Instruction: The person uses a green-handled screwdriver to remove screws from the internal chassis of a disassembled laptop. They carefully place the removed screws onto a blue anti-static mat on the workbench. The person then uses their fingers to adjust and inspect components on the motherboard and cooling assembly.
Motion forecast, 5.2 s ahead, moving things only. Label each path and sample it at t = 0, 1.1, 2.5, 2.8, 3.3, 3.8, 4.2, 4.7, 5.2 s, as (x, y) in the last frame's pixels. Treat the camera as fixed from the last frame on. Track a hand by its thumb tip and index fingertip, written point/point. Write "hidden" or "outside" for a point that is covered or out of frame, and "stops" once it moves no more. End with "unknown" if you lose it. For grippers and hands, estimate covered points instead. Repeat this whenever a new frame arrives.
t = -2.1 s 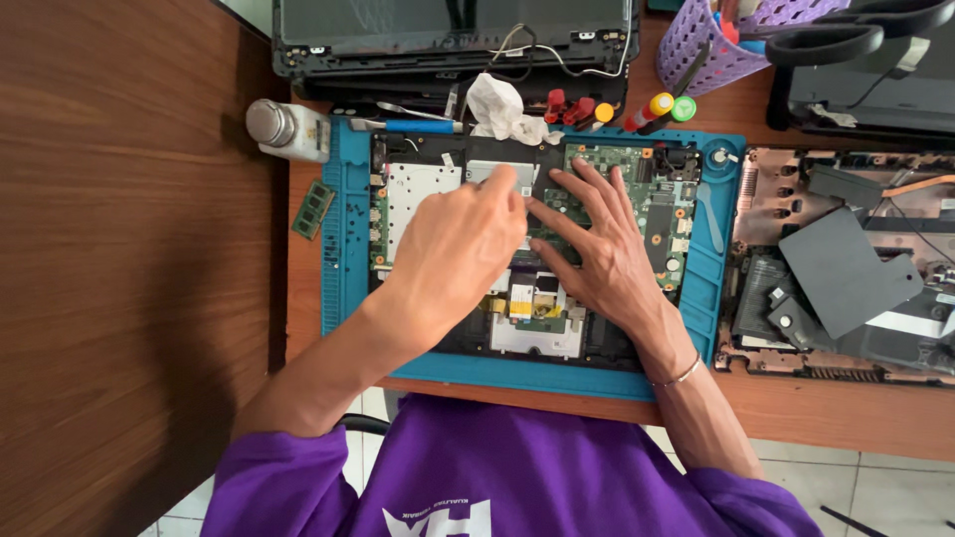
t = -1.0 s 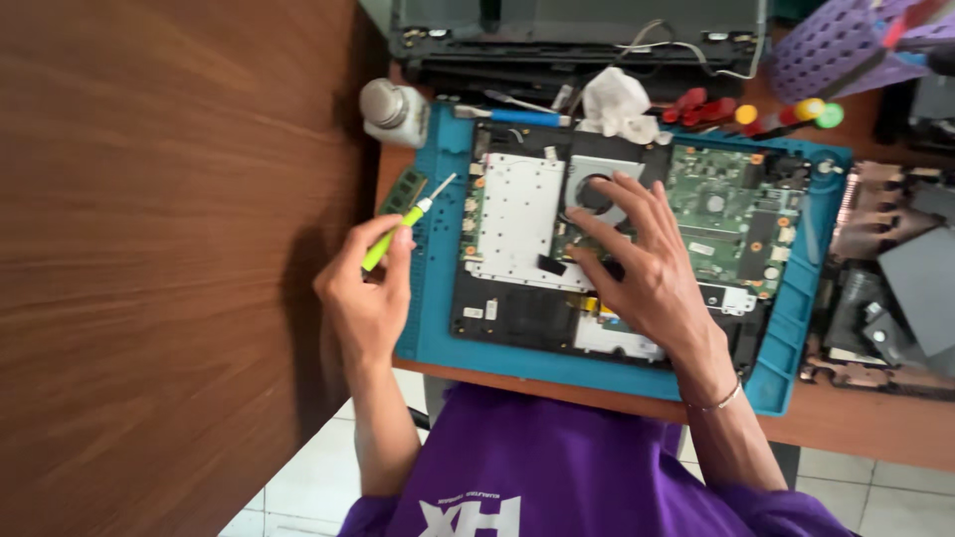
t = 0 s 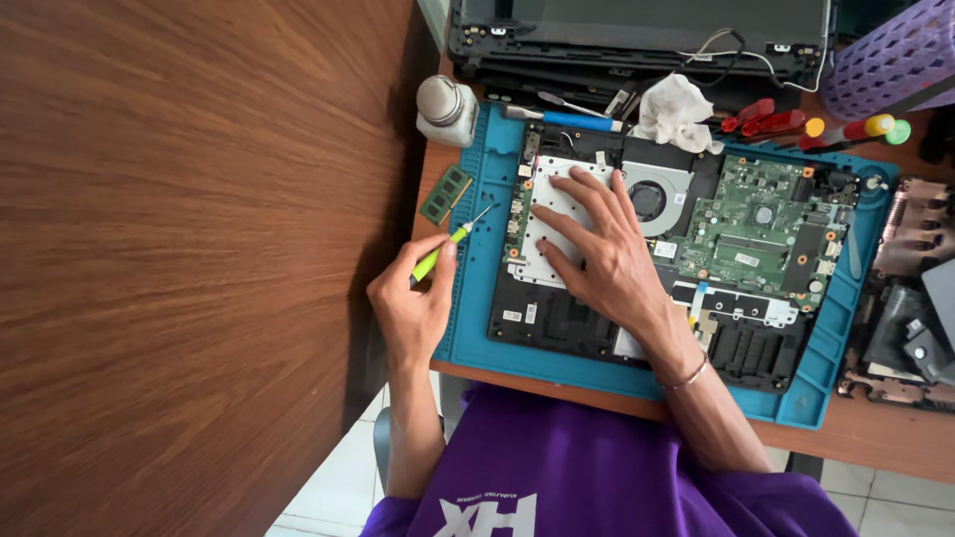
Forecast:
green-handled screwdriver: (451, 242) (494, 276) (511, 215) (515, 167) (526, 135) (533, 133) (532, 134) hidden hidden
left hand: (451, 245)/(443, 235) (489, 276)/(486, 263) (512, 216)/(511, 208) (526, 162)/(508, 162) (531, 131)/(507, 140) (531, 132)/(510, 138) (544, 133)/(500, 130) (530, 136)/(520, 137) (533, 135)/(525, 136)
right hand: (542, 245)/(533, 210) (562, 249)/(565, 237) (576, 212)/(570, 203) (561, 183)/(564, 146) (564, 178)/(560, 133) stops

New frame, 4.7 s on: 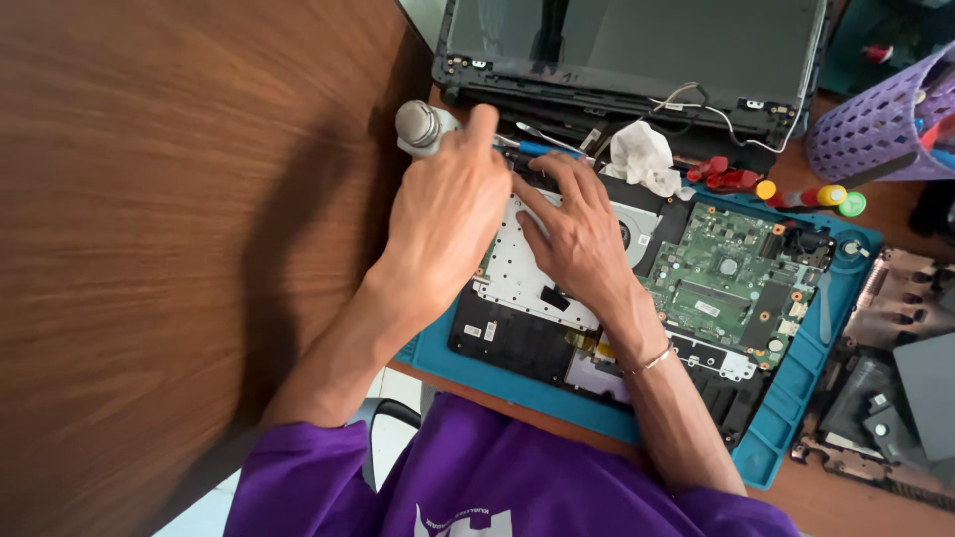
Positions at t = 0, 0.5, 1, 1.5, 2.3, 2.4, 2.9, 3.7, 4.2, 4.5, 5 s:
left hand: (482, 175)/(472, 174) (485, 174)/(477, 174) (503, 178)/(498, 169) (494, 172)/(492, 151) (474, 175)/(475, 152) (499, 174)/(467, 174) (488, 180)/(490, 159) (484, 179)/(468, 169) (508, 172)/(476, 163) (490, 180)/(488, 160) (480, 184)/(472, 181)

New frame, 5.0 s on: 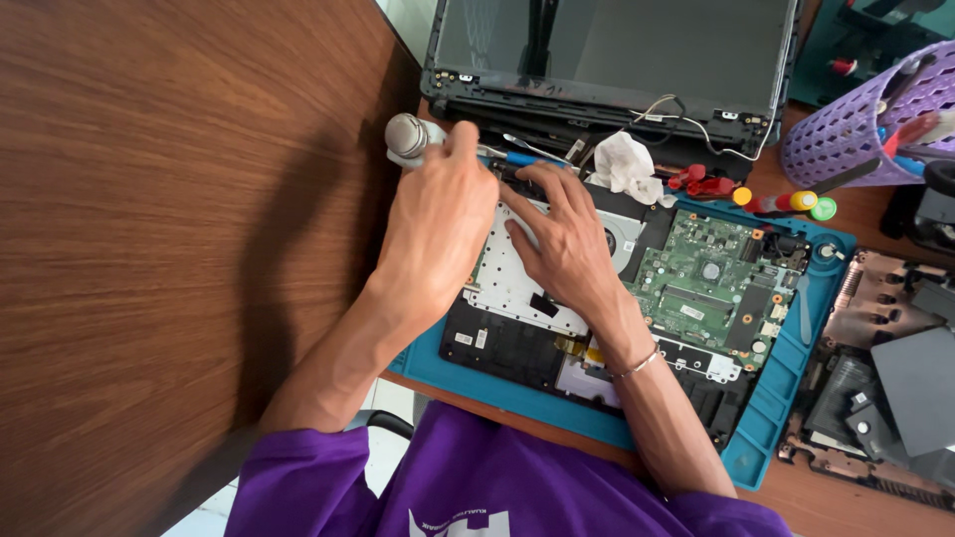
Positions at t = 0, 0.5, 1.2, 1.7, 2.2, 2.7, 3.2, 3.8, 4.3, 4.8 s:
left hand: (466, 195)/(458, 192) (475, 175)/(460, 168) (484, 194)/(462, 181) (461, 211)/(474, 176) (471, 202)/(467, 201) (464, 201)/(461, 196) (465, 202)/(469, 167) (467, 198)/(474, 172) (490, 193)/(484, 191) (485, 195)/(478, 197)

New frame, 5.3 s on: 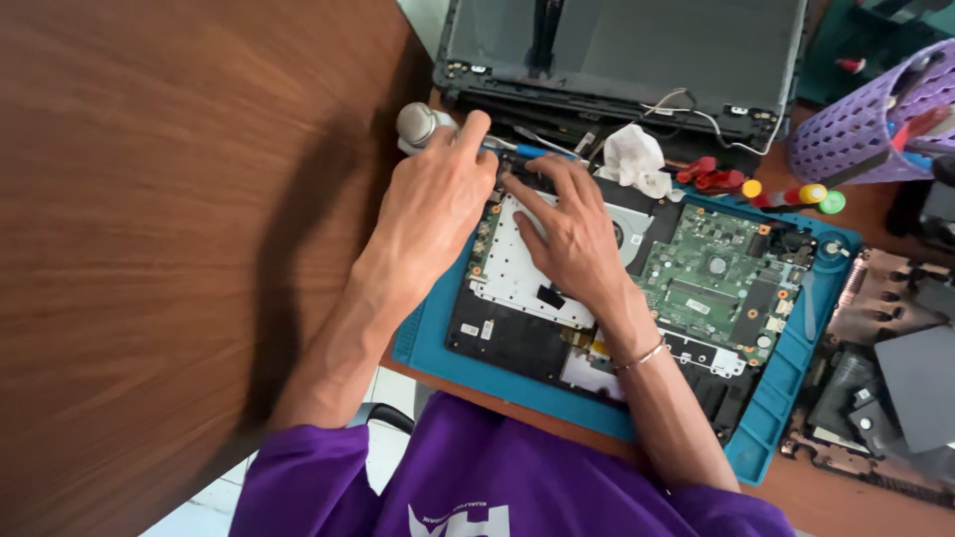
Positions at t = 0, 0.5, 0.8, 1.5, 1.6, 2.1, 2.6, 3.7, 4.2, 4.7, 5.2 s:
green-handled screwdriver: hidden (425, 231) (419, 238) (443, 242) (445, 242) (448, 242) (454, 238) (480, 181) hidden hidden hidden
left hand: (473, 177)/(468, 171) (418, 237)/(409, 238) (411, 243)/(403, 244) (432, 247)/(428, 242) (433, 247)/(430, 243) (437, 246)/(433, 242) (443, 244)/(442, 236) (467, 181)/(461, 190) (471, 180)/(471, 181) (481, 168)/(475, 166) (474, 168)/(472, 159)
right hand: (519, 216)/(507, 177) (513, 219)/(497, 184) (510, 222)/(499, 184) (499, 234)/(501, 210) (499, 233)/(502, 214) (505, 230)/(502, 218) (508, 233)/(502, 222) (522, 222)/(525, 194) stops

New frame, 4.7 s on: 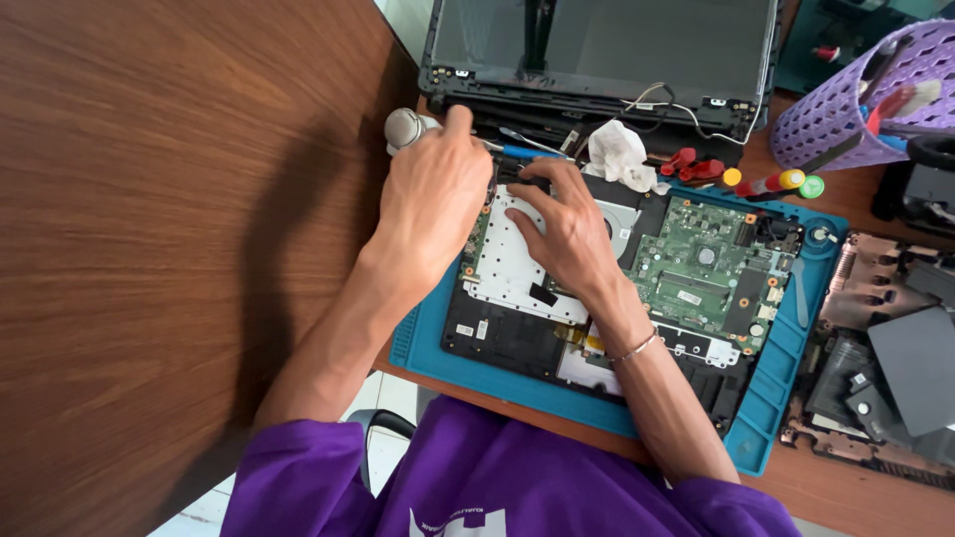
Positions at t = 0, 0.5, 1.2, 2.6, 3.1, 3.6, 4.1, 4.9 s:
left hand: (466, 164)/(460, 163) (459, 164)/(456, 156) (474, 165)/(478, 157) (479, 165)/(480, 153) (478, 175)/(487, 152) (475, 175)/(480, 160) (484, 174)/(489, 152) (489, 169)/(487, 158)

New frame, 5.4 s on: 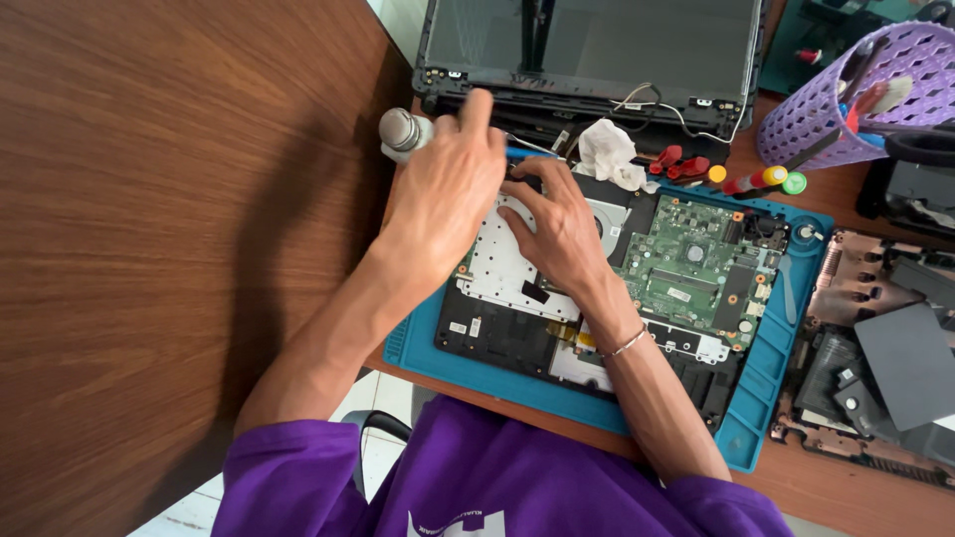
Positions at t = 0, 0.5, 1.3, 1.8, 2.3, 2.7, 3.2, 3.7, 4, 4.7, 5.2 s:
left hand: (469, 168)/(471, 148) (467, 159)/(453, 145) (466, 157)/(458, 143) (465, 170)/(456, 164) (471, 170)/(463, 164) (462, 176)/(455, 171) (470, 172)/(457, 165) (480, 162)/(474, 163) (460, 170)/(452, 172) (496, 162)/(459, 168) (481, 159)/(472, 145)

